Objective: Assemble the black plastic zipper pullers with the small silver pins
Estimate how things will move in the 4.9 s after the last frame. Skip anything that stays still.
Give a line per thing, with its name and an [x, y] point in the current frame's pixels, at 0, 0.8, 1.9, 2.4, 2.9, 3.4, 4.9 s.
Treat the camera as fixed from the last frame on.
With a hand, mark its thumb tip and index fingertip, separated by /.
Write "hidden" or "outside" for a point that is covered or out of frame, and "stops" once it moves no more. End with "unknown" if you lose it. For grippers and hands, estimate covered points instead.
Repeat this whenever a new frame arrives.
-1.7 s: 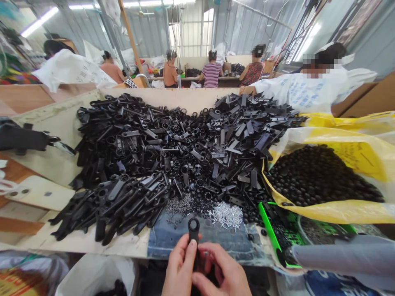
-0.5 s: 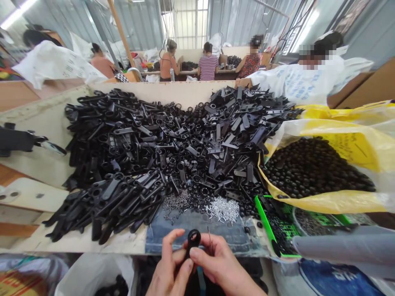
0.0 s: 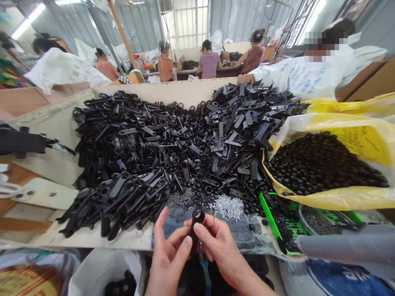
black plastic puller with ring end: [196, 229] [196, 227] [196, 249] [178, 231] hidden hidden hidden
thin metal needle tool: hidden hidden hidden hidden [177, 183] [185, 181] [177, 179]
left hand: [187, 229]/[168, 209] [198, 234]/[203, 236] [195, 256]/[196, 228] [186, 228]/[176, 213] [132, 197]/[136, 184] [140, 201]/[146, 188] [163, 207]/[171, 205]
right hand: [192, 222]/[187, 227] [196, 221]/[193, 227] [189, 247]/[195, 252] [203, 221]/[200, 217] [179, 196]/[178, 198] [190, 185]/[192, 193] [181, 180]/[179, 181]

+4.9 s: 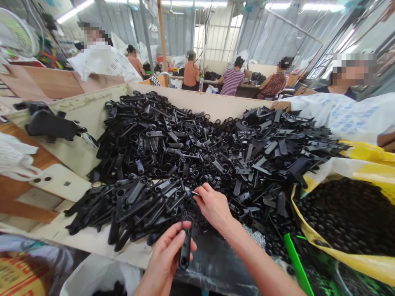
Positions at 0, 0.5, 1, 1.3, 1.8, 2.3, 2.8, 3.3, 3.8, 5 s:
black plastic puller with ring end: [185, 245] [183, 252] [209, 261] [216, 269] [215, 278] [209, 295] [179, 266] [197, 271] [200, 278] [175, 270]
thin metal needle tool: [196, 194] hidden hidden hidden hidden [257, 287] [245, 216] [233, 243] [224, 264] [197, 246]
small round black plastic insert: hidden hidden [216, 241] [220, 255] [219, 268] [212, 287] [183, 259] [201, 262] [203, 266] [177, 250]
left hand: [187, 228]/[189, 225] [187, 231]/[189, 234] [214, 238]/[219, 252] [222, 259]/[224, 251] [224, 281]/[221, 267] [218, 292]/[223, 295] [185, 262]/[183, 245] [205, 280]/[202, 249] [212, 284]/[210, 273] [185, 256]/[184, 261]
right hand: [199, 196]/[197, 196] [202, 200]/[198, 198] [219, 249]/[217, 249] [225, 262]/[219, 245] [228, 277]/[219, 265] outside/[220, 268] [220, 224]/[210, 213] [206, 257]/[204, 255] [208, 269]/[203, 261] [195, 245]/[192, 251]

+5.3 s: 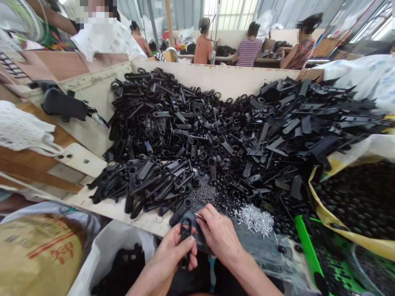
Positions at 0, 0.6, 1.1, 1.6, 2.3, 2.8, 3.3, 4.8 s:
black plastic puller with ring end: [185, 242] [180, 227] [179, 225] [191, 213] [182, 222] [191, 232] [201, 248] [216, 246]
thin metal needle tool: [199, 216] [197, 219] [196, 221] [213, 227] [213, 230] [214, 233] [221, 251] [233, 251]
small round black plastic insert: [186, 225] [182, 218] [181, 218] [182, 217] [183, 216] [193, 225] [203, 230] [219, 236]
left hand: [198, 233]/[194, 230] [193, 225]/[189, 223] [187, 220]/[188, 222] [189, 215]/[193, 216] [197, 216]/[193, 225] [209, 228]/[205, 236] [220, 238]/[214, 243] [217, 255]/[213, 234]
right hand: [200, 217]/[197, 221] [205, 219]/[204, 224] [199, 217]/[197, 221] [217, 223]/[211, 223] [215, 219]/[210, 225] [213, 231]/[209, 237] [221, 241]/[220, 248] [225, 244]/[226, 256]

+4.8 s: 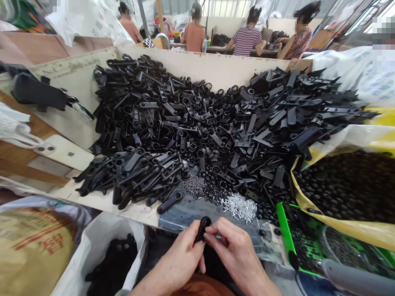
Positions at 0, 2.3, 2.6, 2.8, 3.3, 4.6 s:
black plastic puller with ring end: [202, 233] [212, 233] [197, 204] [206, 208] [200, 213] [210, 217]
thin metal needle tool: [216, 236] hidden hidden [236, 164] hidden hidden
small round black plastic insert: [206, 224] [215, 228] [211, 214] [208, 204] [201, 199] [213, 210]
flat black plastic cover strip: hidden hidden hidden hidden [213, 197] [209, 220]
left hand: [202, 241]/[200, 223] [208, 238]/[211, 230] [195, 209]/[196, 202] [216, 210]/[216, 211] [198, 202]/[208, 202] [214, 220]/[214, 214]
right hand: [208, 230]/[209, 241] [226, 256]/[215, 248] unknown

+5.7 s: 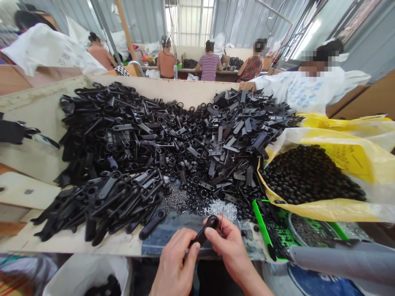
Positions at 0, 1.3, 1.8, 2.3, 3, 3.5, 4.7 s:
black plastic puller with ring end: [202, 236] [146, 225] hidden hidden hidden hidden hidden
black plastic puller with ring end: hidden hidden hidden hidden [180, 233] [182, 249] [186, 268]
thin metal needle tool: [222, 220] [167, 188] hidden hidden hidden hidden hidden
small round black plastic insert: hidden hidden hidden [203, 201] [185, 227] [188, 243] [189, 261]
left hand: [202, 241]/[203, 243] [147, 225]/[146, 218] [163, 167]/[158, 168] [167, 164]/[162, 169] [191, 237]/[190, 226] [188, 257]/[191, 246] [194, 260]/[201, 261]
right hand: [206, 228]/[204, 226] [170, 192]/[170, 192] [192, 192]/[192, 195] [195, 199]/[194, 198] [189, 232]/[183, 221] [192, 248]/[184, 236] [195, 269]/[191, 260]

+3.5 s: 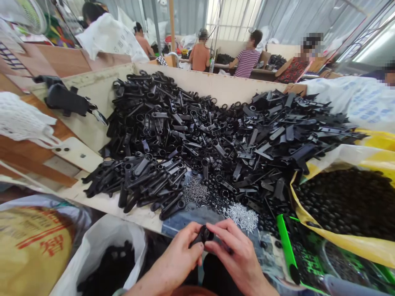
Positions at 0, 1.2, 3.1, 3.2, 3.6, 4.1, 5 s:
black plastic puller with ring end: [201, 238] [202, 256] [196, 246] [197, 246] [194, 247] [193, 250] [184, 212]
thin metal needle tool: hidden hidden [217, 228] [215, 224] [208, 223] [207, 228] [216, 207]
small round black plastic insert: [207, 234] [205, 250] [204, 240] [205, 241] [201, 239] [200, 239] [188, 206]
left hand: [206, 247]/[208, 238] [211, 250]/[216, 254] [203, 246]/[197, 237] unknown
right hand: [210, 240]/[205, 226] [211, 260]/[207, 250] [207, 235]/[200, 226] [206, 234]/[198, 231] [201, 232]/[193, 232] [202, 244]/[193, 232] [213, 212]/[211, 217]

